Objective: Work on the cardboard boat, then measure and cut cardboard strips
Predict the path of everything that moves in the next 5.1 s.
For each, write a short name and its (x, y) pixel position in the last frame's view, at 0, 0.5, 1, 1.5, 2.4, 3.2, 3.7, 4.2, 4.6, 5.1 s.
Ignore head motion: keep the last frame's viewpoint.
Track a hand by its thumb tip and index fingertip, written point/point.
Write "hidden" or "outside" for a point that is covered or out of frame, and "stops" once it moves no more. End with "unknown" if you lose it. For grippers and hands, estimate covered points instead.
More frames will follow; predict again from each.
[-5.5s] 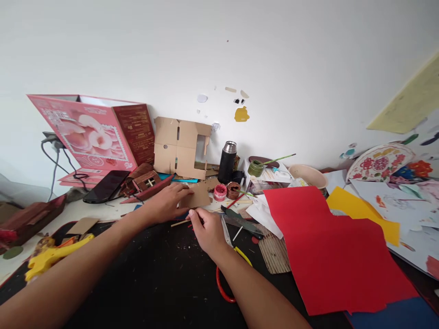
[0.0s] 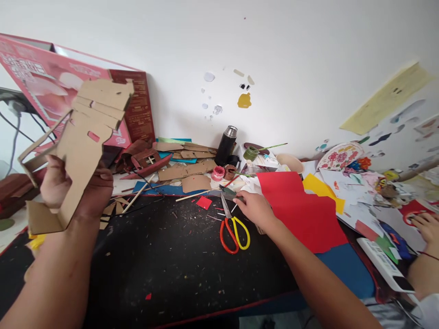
large brown cardboard sheet with cutouts: (81, 151) (118, 155) (129, 157) (163, 163) (158, 164) (157, 161) (157, 162) (152, 160) stops
clear plastic ruler: (232, 196) (233, 195) (240, 199) (186, 207) (177, 186) (171, 183) (168, 182) (165, 181) stops
left hand: (41, 149)/(76, 145) (78, 149)/(104, 138) (108, 153)/(124, 156) (150, 169)/(157, 170) (170, 179)/(170, 177) (173, 178)/(171, 177) (177, 182)/(174, 180) (175, 179)/(173, 177) (175, 179)/(171, 174) (172, 179)/(169, 175)
right hand: (236, 199)/(237, 196) (235, 202)/(237, 199) (236, 194)/(244, 203) (183, 201)/(193, 208) (195, 194)/(196, 204) (198, 190)/(200, 202) stops

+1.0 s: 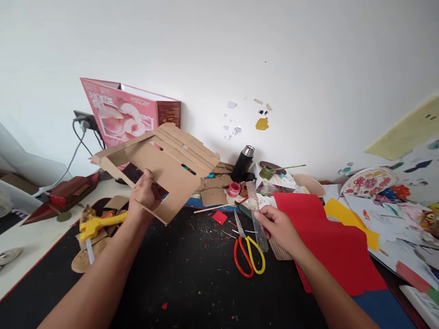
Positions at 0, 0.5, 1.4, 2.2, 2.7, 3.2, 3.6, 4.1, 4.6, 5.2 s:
large brown cardboard sheet with cutouts: (163, 169) (189, 176) (185, 177) (185, 175) (184, 175) (182, 174) (182, 173) (181, 173) (186, 175) (194, 178)
clear plastic ruler: (257, 218) (205, 219) (199, 199) (194, 195) (192, 194) (189, 193) (189, 193) (188, 194) (192, 196) (199, 196)
left hand: (150, 166)/(159, 168) (180, 181)/(183, 182) (194, 191)/(192, 190) (196, 191)/(193, 189) (200, 194)/(196, 192) (198, 191)/(196, 189) (198, 192)/(194, 187) (196, 192)/(192, 187) (200, 195)/(197, 190) (187, 185)/(189, 186)
right hand: (253, 212)/(261, 222) (204, 213)/(211, 221) (215, 208)/(214, 218) (218, 204)/(218, 216) (220, 202)/(219, 215) (217, 204)/(217, 217) (218, 203)/(217, 216) (219, 203)/(218, 217) (219, 204)/(219, 217) (223, 201)/(226, 216)

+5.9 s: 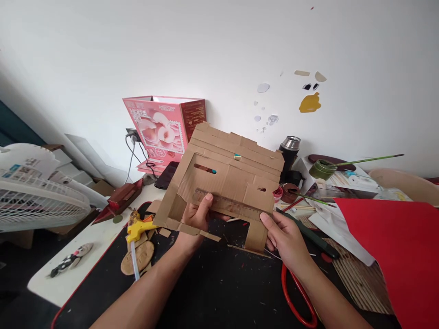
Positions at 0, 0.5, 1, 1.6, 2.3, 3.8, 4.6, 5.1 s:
right hand: (261, 213)/(265, 229) (263, 212)/(266, 227) (263, 212)/(266, 228) (258, 214)/(263, 230) (257, 216)/(261, 230) (257, 216)/(258, 229) stops

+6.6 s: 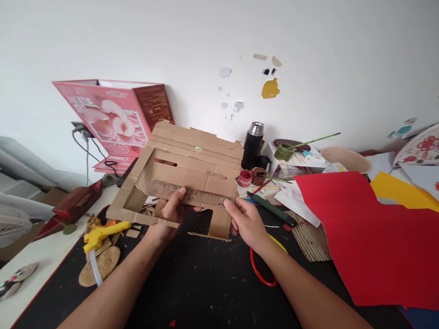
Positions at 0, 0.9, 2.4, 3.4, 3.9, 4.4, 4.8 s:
right hand: (224, 200)/(232, 215) (223, 200)/(228, 215) (222, 203)/(225, 214) stops

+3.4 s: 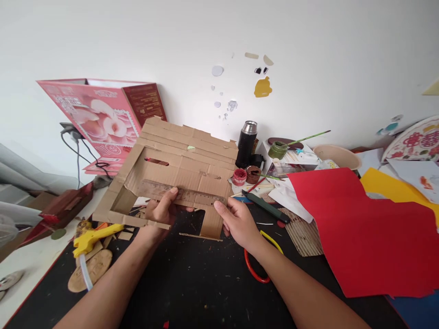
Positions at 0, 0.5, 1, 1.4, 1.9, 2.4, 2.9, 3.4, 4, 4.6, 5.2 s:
left hand: (179, 187)/(177, 177) (179, 187)/(178, 177) (180, 186)/(182, 185) (180, 186)/(183, 186) (183, 190)/(183, 180) (183, 189)/(182, 178) (183, 189)/(183, 177) (183, 189)/(183, 177) (182, 190)/(187, 186) (183, 189)/(187, 185) (181, 188)/(181, 178)

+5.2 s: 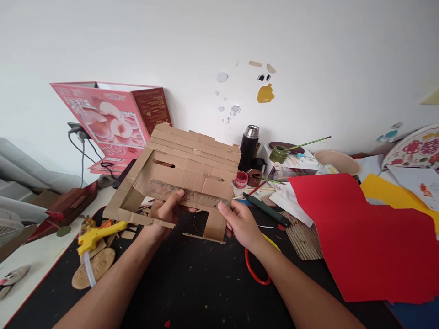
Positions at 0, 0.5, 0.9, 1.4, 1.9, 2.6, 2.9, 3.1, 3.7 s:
left hand: (185, 189)/(184, 180) (185, 189)/(183, 178) (185, 189)/(184, 181) (185, 189)/(186, 189) (186, 189)/(186, 179) (185, 189)/(185, 179) (186, 190)/(186, 185) (185, 189)/(186, 185) (185, 190)/(186, 181)

